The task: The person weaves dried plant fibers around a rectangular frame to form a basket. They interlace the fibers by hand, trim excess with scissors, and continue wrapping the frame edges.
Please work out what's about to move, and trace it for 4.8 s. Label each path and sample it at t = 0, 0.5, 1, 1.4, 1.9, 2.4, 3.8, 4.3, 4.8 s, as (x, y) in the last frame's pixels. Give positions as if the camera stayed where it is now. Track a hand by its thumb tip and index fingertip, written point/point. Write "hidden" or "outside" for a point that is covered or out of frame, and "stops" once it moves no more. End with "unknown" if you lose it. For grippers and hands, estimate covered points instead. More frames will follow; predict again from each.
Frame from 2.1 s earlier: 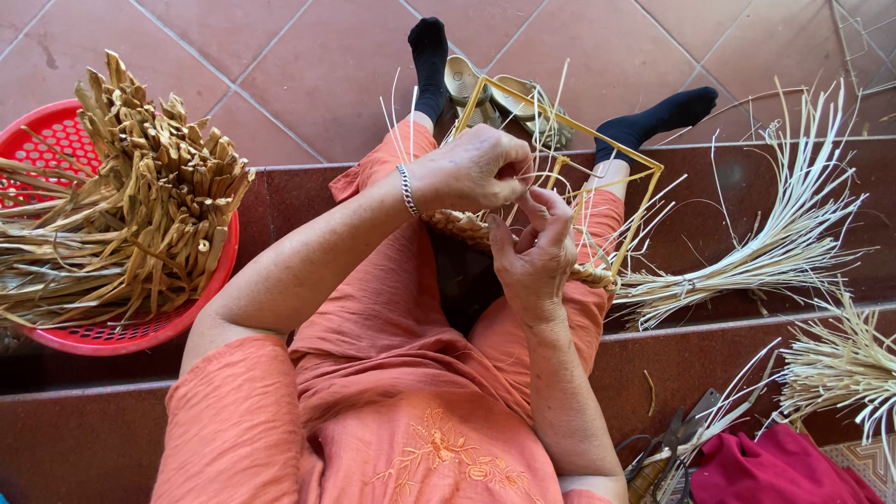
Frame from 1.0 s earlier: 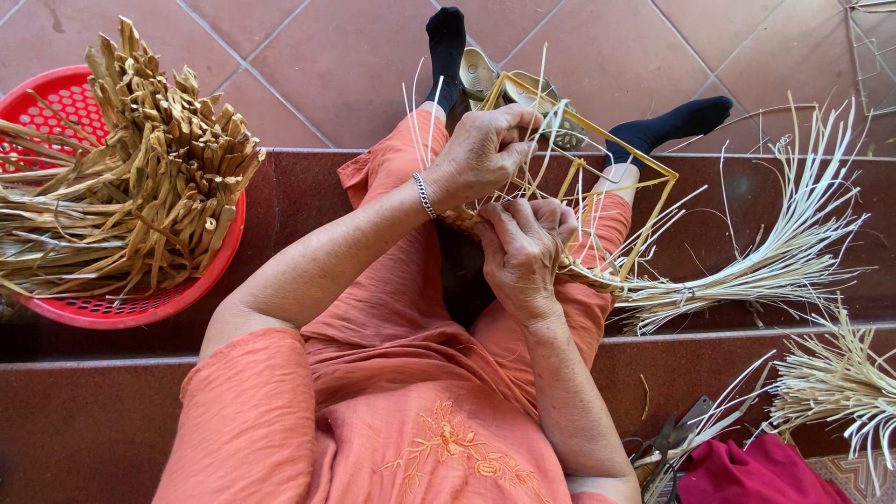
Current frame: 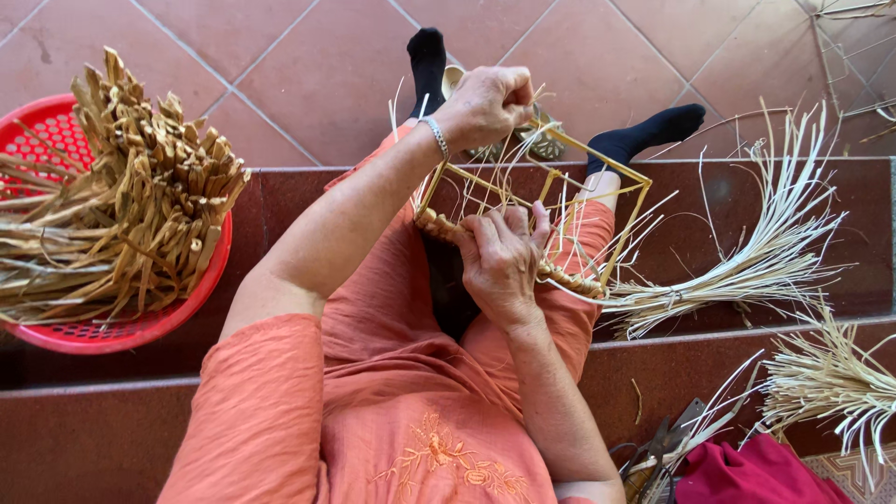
yellow rectangular basket frame with woven base: (535, 210) (534, 200) (528, 197) (555, 187) (593, 194) (545, 178) (536, 218) (542, 211) (540, 210)
left hand: (530, 111)/(523, 109) (534, 86)/(526, 90) (525, 48)/(506, 11) (389, 180)/(397, 178) (461, 181)/(480, 195) (388, 170)/(413, 167) (376, 227)/(366, 200) (529, 245)/(533, 231) (535, 217)/(530, 220)
right hand: (456, 229)/(465, 226) (453, 220)/(468, 223) (450, 221)/(473, 222) (581, 212)/(598, 207) (726, 228)/(721, 236) (685, 249)/(653, 256) (546, 260)/(556, 244) (546, 249)/(548, 239) (523, 248)/(529, 247)

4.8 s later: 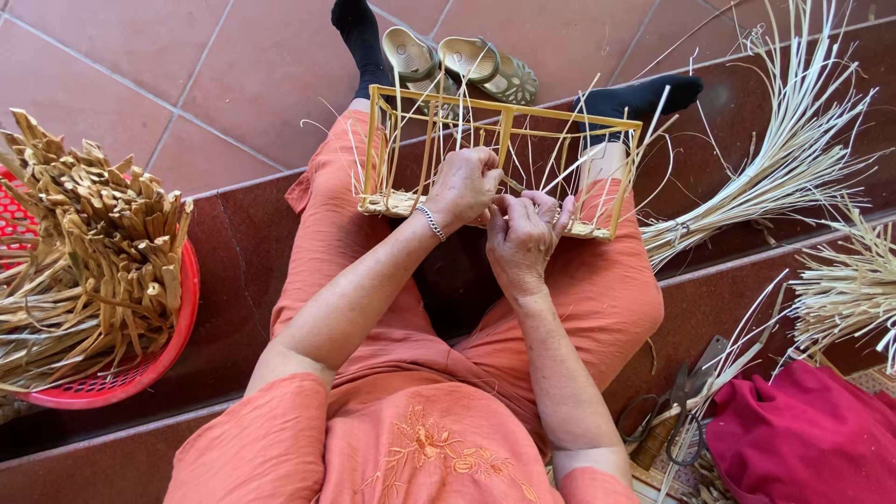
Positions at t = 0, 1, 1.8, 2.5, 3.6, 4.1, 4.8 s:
yellow rectangular basket frame with woven base: (501, 161) (500, 161) (501, 161) (496, 172) (488, 168) (485, 174) (474, 174)
left hand: (499, 171)/(497, 175) (505, 121)/(507, 125) (512, 103)/(504, 115) (502, 101)/(495, 104) (554, 116)/(547, 112) (599, 129)/(582, 144) (607, 129)/(596, 130)
right hand: (489, 208)/(496, 205) (486, 198)/(495, 202) (485, 199)/(495, 201) (481, 205)/(490, 207) (485, 220)/(499, 218) (481, 226)/(496, 220) (515, 253)/(523, 247)

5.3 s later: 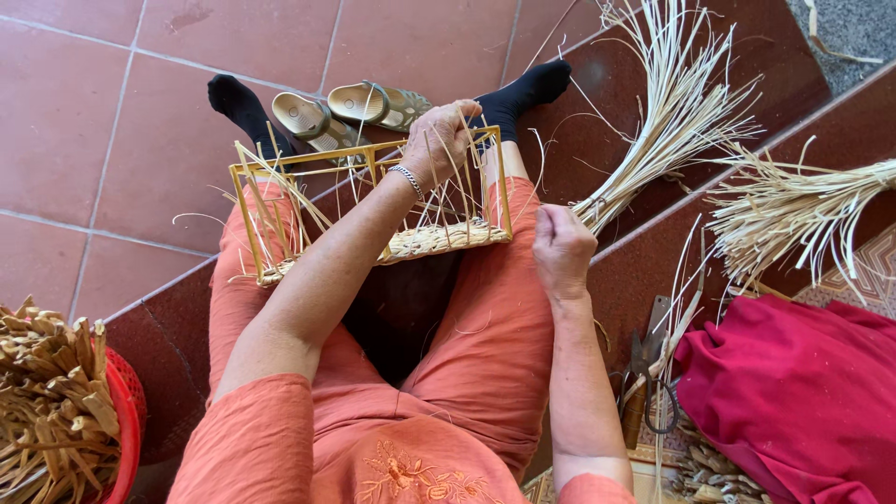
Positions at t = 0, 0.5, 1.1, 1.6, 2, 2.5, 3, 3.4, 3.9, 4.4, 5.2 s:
yellow rectangular basket frame with woven base: (374, 203) (370, 192) (370, 192) (370, 192) (370, 192) (370, 192) (370, 192) (371, 156) (376, 155) (368, 155) (375, 165)
left hand: (468, 120)/(480, 102) (382, 135)/(359, 87) (538, 187)/(531, 163) (540, 180)/(545, 161) (547, 179)/(549, 169) (543, 138)/(537, 138) (381, 280)/(391, 259) (327, 260)/(313, 213) (309, 235)/(294, 201) (285, 187)/(292, 176) (264, 134)/(287, 142)
right hand: (539, 208)/(542, 208) (528, 211)/(537, 195) (529, 210)/(528, 217) (589, 197)/(566, 206) (557, 158)/(559, 159) (610, 192)/(616, 186) (454, 227)/(451, 222) (353, 240)/(322, 204) (360, 237)/(331, 198) (305, 245)/(270, 216) (323, 254)/(286, 213)

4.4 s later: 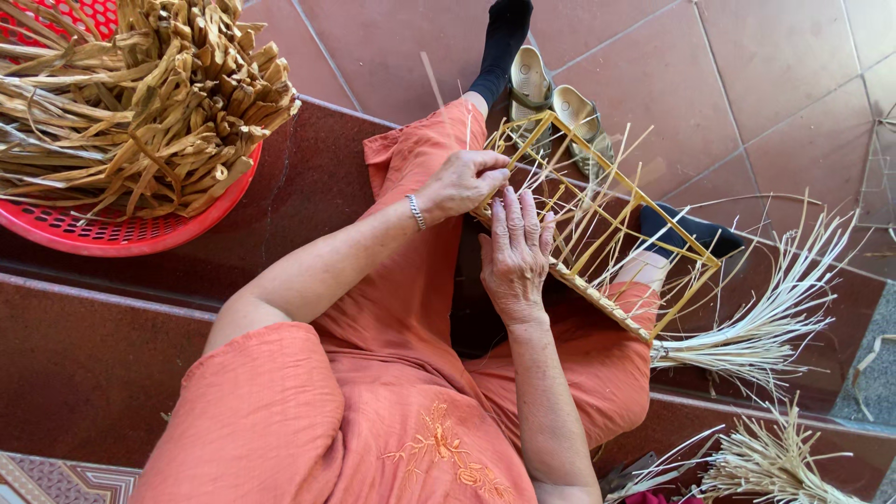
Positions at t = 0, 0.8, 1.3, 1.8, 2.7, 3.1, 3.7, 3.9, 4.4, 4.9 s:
yellow rectangular basket frame with woven base: (595, 224) (587, 232) (579, 237) (584, 235) (592, 224) (592, 226) (590, 230) (589, 232) (588, 208) (592, 209)
left hand: (504, 173)/(512, 167) (540, 130)/(542, 147) (528, 131)/(512, 143) (491, 118)/(491, 80) (499, 169)/(495, 143) (499, 164)/(511, 135) (514, 174)/(512, 178) (498, 199)/(496, 192) (439, 130)/(442, 120) (233, 163)/(206, 149)
right hand: (487, 235)/(498, 200) (479, 244)/(500, 202) (491, 280)/(502, 266) (569, 270)/(570, 278) (577, 258)/(570, 266) (575, 259)/(567, 267) (574, 263)/(565, 271) (571, 266)/(563, 272) (582, 244)/(574, 251) (587, 234)/(590, 249)

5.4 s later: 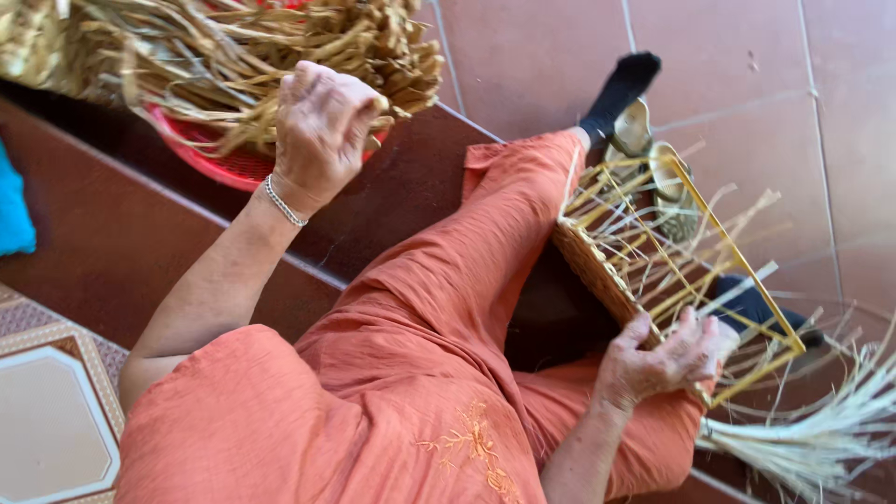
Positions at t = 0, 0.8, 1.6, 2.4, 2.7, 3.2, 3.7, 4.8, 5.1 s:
yellow rectangular basket frame with woven base: (669, 273) (672, 293) (674, 290) (680, 289) (679, 289) (680, 293) (683, 295) (685, 303) (681, 304)
wide dried fiber strip: (357, 119) (546, 358) (582, 369) (593, 282) (584, 254) (577, 253) (578, 271) (583, 280) (582, 281)
left hand: (379, 103)/(372, 96) (567, 227)/(572, 226) (585, 213)/(592, 206) (517, 146)/(519, 132) (498, 141)/(491, 139) (566, 221)/(562, 227) (577, 251)/(587, 243) (589, 264)/(590, 253) (601, 250)/(589, 239)
right hand: (652, 320)/(687, 317) (586, 290)/(612, 267) (615, 291)/(608, 272) (584, 273)/(600, 257) (588, 273)/(592, 261) (583, 283)/(592, 273) (585, 256)/(596, 240) (614, 289)/(641, 294) (588, 295)/(595, 319)

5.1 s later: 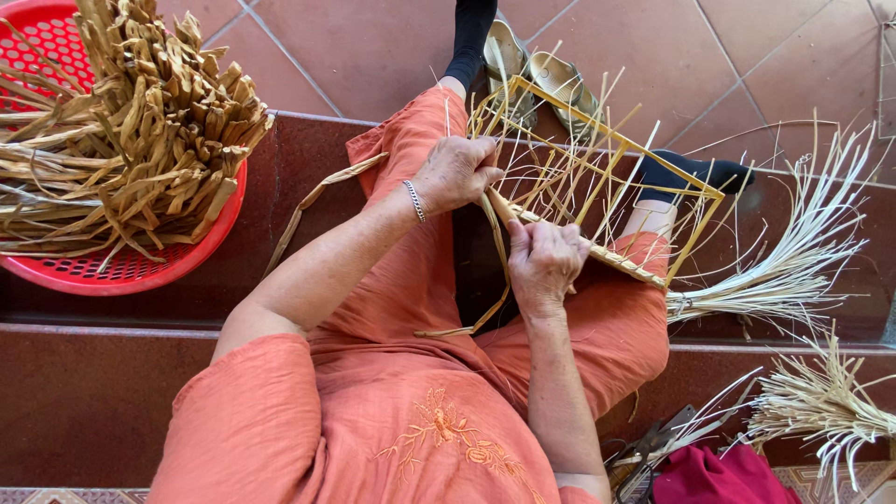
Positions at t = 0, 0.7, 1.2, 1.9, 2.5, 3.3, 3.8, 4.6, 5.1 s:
yellow rectangular basket frame with woven base: (594, 189) (591, 183) (588, 187) (592, 183) (593, 182) (580, 167) (583, 190) stops
wide dried fiber strip: (498, 210) (505, 220) (518, 227) (518, 225) (517, 220) (504, 186) (508, 217) stops
long brown dried fiber strip: (311, 196) (311, 196) (311, 196) (311, 196) (311, 196) (307, 189) (408, 234) (590, 318) (621, 368)
left hand: (502, 173)/(487, 167) (498, 177)/(503, 166) (504, 229)/(506, 212) (513, 210)/(514, 203) (520, 176)/(519, 165) (350, 152)/(347, 146) (462, 250)/(472, 227) (567, 331)/(547, 329) (521, 376)/(499, 372)
right hand: (509, 220)/(526, 240) (503, 257)/(518, 257) (571, 211)/(584, 214) (522, 208)/(546, 217) (541, 217)/(554, 241) (527, 216)/(532, 216) (510, 223)/(503, 205) (703, 297)/(693, 287) (794, 363)/(788, 353)

